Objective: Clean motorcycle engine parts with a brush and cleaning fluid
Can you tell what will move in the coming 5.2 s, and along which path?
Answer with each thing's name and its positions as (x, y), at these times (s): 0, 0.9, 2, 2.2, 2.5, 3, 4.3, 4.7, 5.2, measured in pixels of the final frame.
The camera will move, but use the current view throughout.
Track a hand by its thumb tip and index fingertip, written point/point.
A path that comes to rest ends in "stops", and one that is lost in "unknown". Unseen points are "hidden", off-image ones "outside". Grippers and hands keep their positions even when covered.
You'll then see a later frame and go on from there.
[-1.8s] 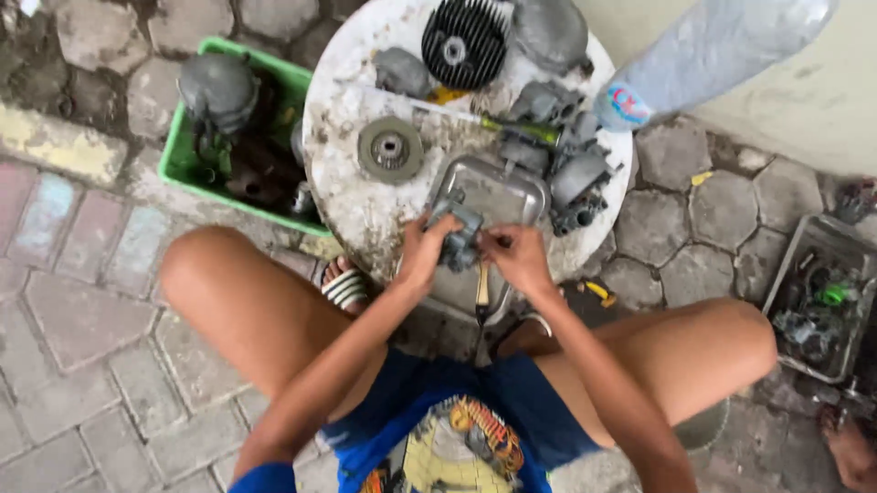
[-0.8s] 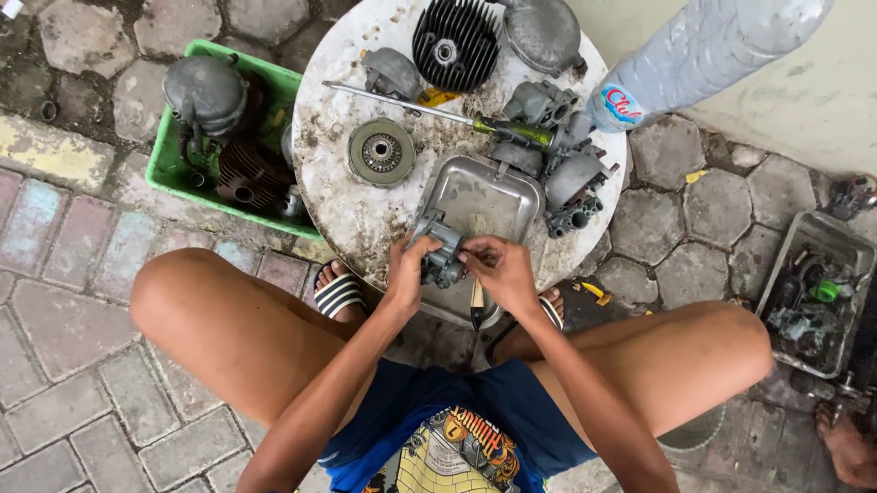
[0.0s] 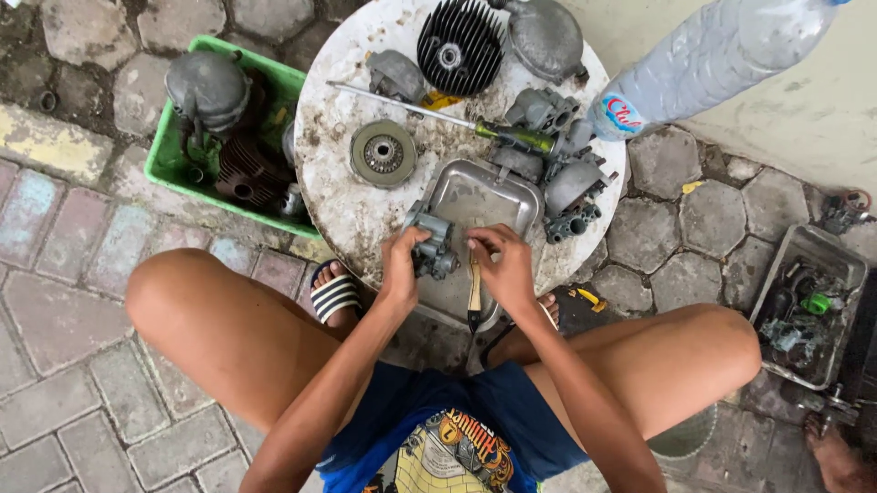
grey carburetor body: (429, 241) (424, 231) (430, 236) (426, 234) (421, 232) (409, 230) (408, 238) (418, 240) (431, 245)
carburetor cover with cream float: hidden (450, 243) (461, 252) (469, 254) (474, 250) (498, 222) (491, 212) stops
wooden paintbrush with black tip: (474, 293) (474, 293) (474, 293) (474, 293) (474, 293) (474, 293) (497, 265) (518, 271) (501, 271)
left hand: (425, 231)/(425, 234) (419, 218)/(423, 223) (426, 224)/(432, 226) (418, 220)/(427, 227) (408, 219)/(423, 224) (396, 216)/(415, 218) (393, 219)/(421, 215) (399, 221)/(432, 215) (413, 232)/(430, 236)
right hand: (473, 240)/(469, 234) (430, 266)/(448, 211) (449, 273)/(464, 225) (456, 272)/(472, 227) (464, 271)/(479, 222) (483, 241)/(507, 202) (483, 267)/(482, 265) (500, 264)/(497, 281) (507, 267)/(493, 291)

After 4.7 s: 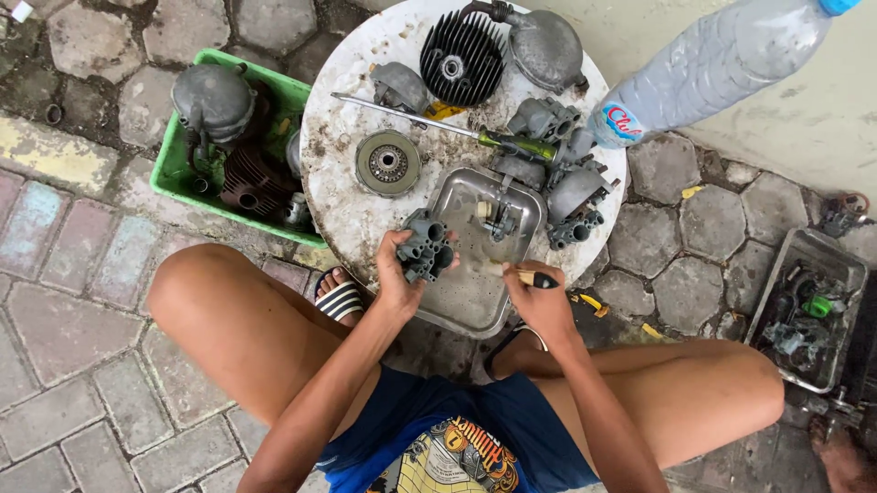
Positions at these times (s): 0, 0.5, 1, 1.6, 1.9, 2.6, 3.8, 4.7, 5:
grey carburetor body: (425, 246) (437, 250) (435, 247) (433, 247) (429, 247) (436, 254) (444, 261) stops
wooden paintbrush with black tip: (525, 277) (509, 278) (525, 270) (524, 267) (534, 263) (522, 272) (541, 265) (532, 274) (534, 276)
left hand: (406, 227)/(439, 222) (420, 238)/(435, 241) (442, 229)/(429, 234) (441, 240)/(416, 225) (428, 243)/(431, 236) (417, 243)/(433, 248) (427, 250)/(434, 260) (432, 249)/(448, 258) (424, 249)/(438, 260)
right hand: (507, 269)/(504, 287) (515, 273)/(500, 297) (520, 252)/(500, 287) (519, 257)/(504, 278) (529, 249)/(512, 279) (511, 260)/(498, 298) (532, 259)/(522, 288) (511, 264)/(502, 306) (509, 266)/(498, 304)

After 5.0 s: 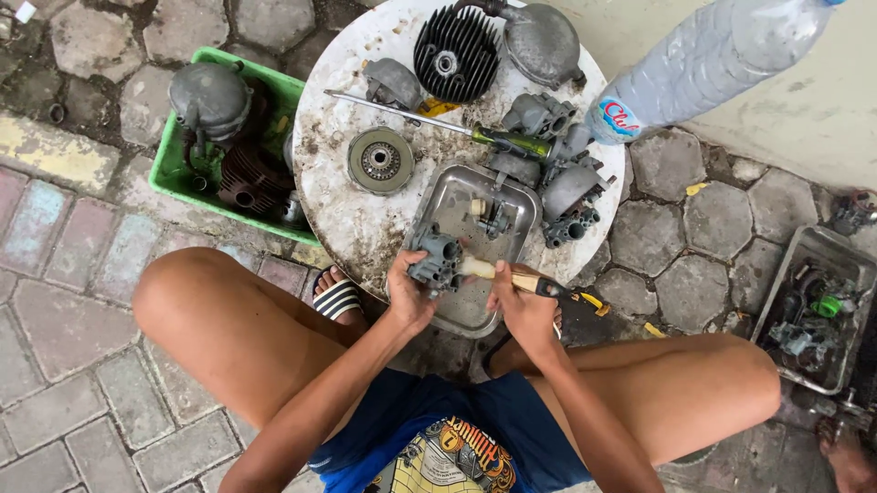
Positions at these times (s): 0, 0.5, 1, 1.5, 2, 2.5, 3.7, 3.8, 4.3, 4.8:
grey carburetor body: (436, 260) (434, 260) (435, 261) (433, 260) (432, 261) (414, 253) (450, 282) (455, 280) stops
left hand: (416, 248)/(431, 259) (419, 245)/(426, 259) (417, 249)/(429, 261) (419, 241)/(428, 253) (417, 249)/(430, 256) (394, 245)/(428, 228) (443, 246)/(446, 241) (441, 250)/(444, 241) (442, 241)/(442, 240) (447, 256)/(455, 251)
right hand: (499, 265)/(488, 303) (507, 266)/(490, 264) (509, 259)/(487, 258) (508, 270)/(485, 266) (505, 267)/(486, 268) (506, 272)/(492, 266) (515, 267)/(488, 272) (532, 253)/(505, 252) (528, 255)/(502, 256) (534, 252)/(510, 256)

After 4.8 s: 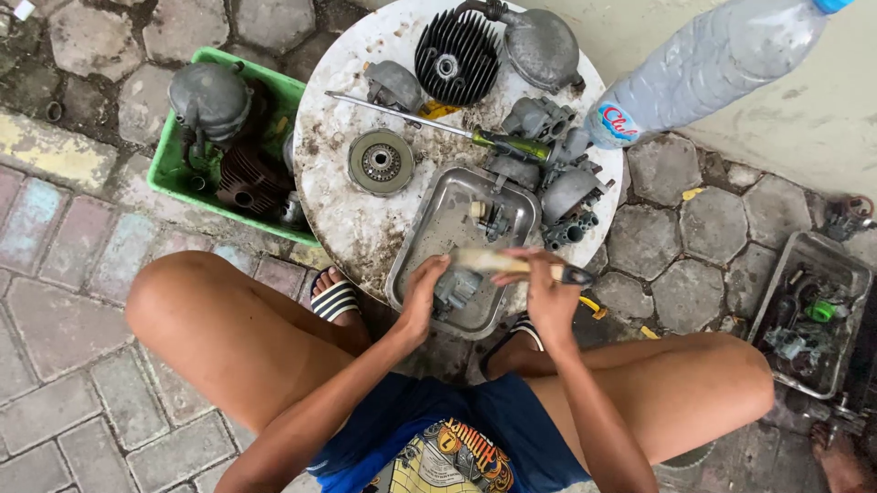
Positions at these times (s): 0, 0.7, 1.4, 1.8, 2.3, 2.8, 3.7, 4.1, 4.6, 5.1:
grey carburetor body: (456, 285) (446, 279) (439, 277) (439, 275) (435, 274) (429, 270) (428, 267) (433, 265) (436, 267) (423, 264)
wooden paintbrush with black tip: (523, 267) (525, 269) (509, 279) (510, 278) (505, 279) (494, 285) (510, 276) (500, 282) (495, 293) (511, 287)
left hand: (447, 256)/(454, 251) (437, 249)/(442, 243) (435, 245)/(425, 244) (438, 242)/(432, 236) (437, 239)/(426, 239) (405, 240)/(437, 248) (409, 244)/(435, 250) (417, 249)/(435, 254) (424, 250)/(437, 254) (407, 241)/(431, 245)
right hand: (534, 253)/(509, 257) (528, 254)/(508, 263) (522, 264)/(492, 266) (517, 262)/(491, 268) (508, 263)/(482, 268) (504, 270)/(479, 269) (525, 261)/(507, 269) (513, 263)/(495, 275) (495, 275)/(474, 277) (508, 277)/(494, 279)

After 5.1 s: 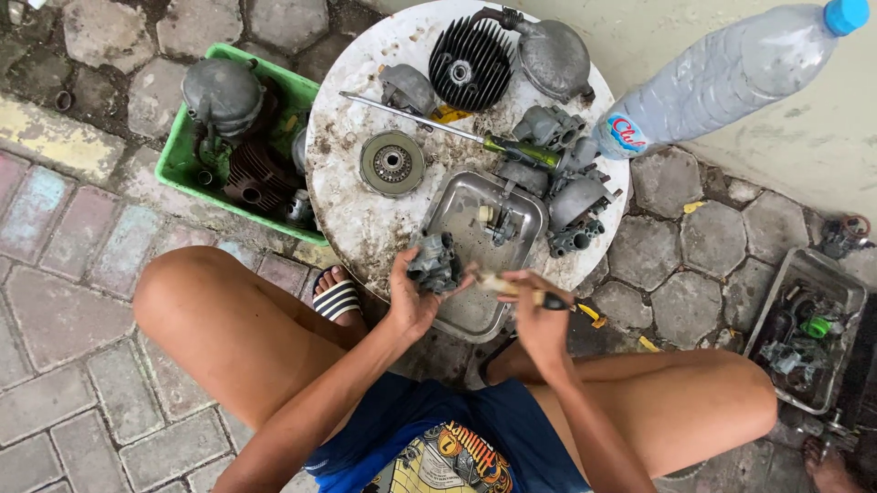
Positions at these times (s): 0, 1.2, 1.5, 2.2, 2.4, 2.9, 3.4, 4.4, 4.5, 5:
grey carburetor body: (433, 264) (448, 268) stops
wooden paintbrush with black tip: (519, 290) (516, 284) (523, 283) (510, 303) (519, 289) (518, 286) (530, 282) (506, 284) (511, 283) (502, 303)
left hand: (419, 241)/(441, 247) (436, 242)/(448, 263) (436, 246)/(454, 255) (424, 244)/(443, 254) (420, 242)/(452, 253) (422, 240)/(449, 253) (429, 243)/(453, 255) (439, 234)/(441, 250) (444, 234)/(450, 246) (428, 238)/(441, 252)
right hand: (517, 281)/(504, 282) (526, 268)/(500, 273) (534, 272)/(509, 274) (519, 290)/(493, 295) (531, 277)/(505, 278) (528, 266)/(500, 280) (541, 265)/(519, 277) (519, 265)/(505, 278) (520, 263)/(497, 277) (498, 289)/(486, 284)

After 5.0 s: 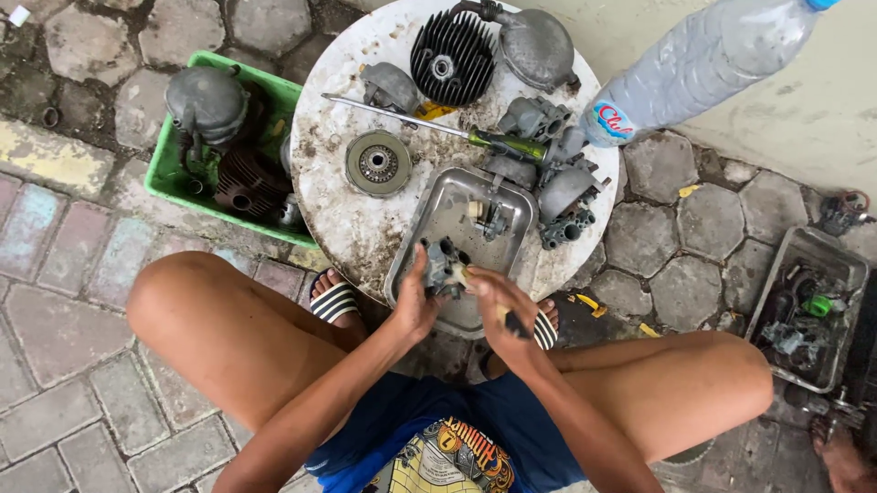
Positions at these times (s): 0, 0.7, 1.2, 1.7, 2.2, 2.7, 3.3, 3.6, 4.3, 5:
grey carburetor body: (443, 268) (437, 272) (428, 265) (425, 259) (420, 258) (421, 256) (422, 254) (419, 250) (421, 255) (423, 259)
wooden paintbrush with black tip: (491, 300) (505, 284) (514, 285) (496, 303) (525, 291) (506, 282) (514, 288) (486, 310) (482, 314) (506, 303)
left hand: (415, 238)/(431, 250) (412, 243)/(437, 250) (394, 242)/(432, 246) (390, 239)/(442, 243) (386, 237)/(417, 238) (378, 233)/(410, 236) (391, 235)/(420, 232) (403, 240)/(418, 235) (412, 242)/(404, 249) (429, 248)/(392, 247)
right hand: (486, 285)/(473, 281) (522, 266)/(494, 275) (527, 271)/(500, 282) (504, 284)/(476, 294) (544, 276)/(513, 284) (498, 274)/(496, 297) (532, 283)/(497, 294) (483, 300)/(476, 310) (479, 306)/(468, 305) (513, 291)/(499, 310)

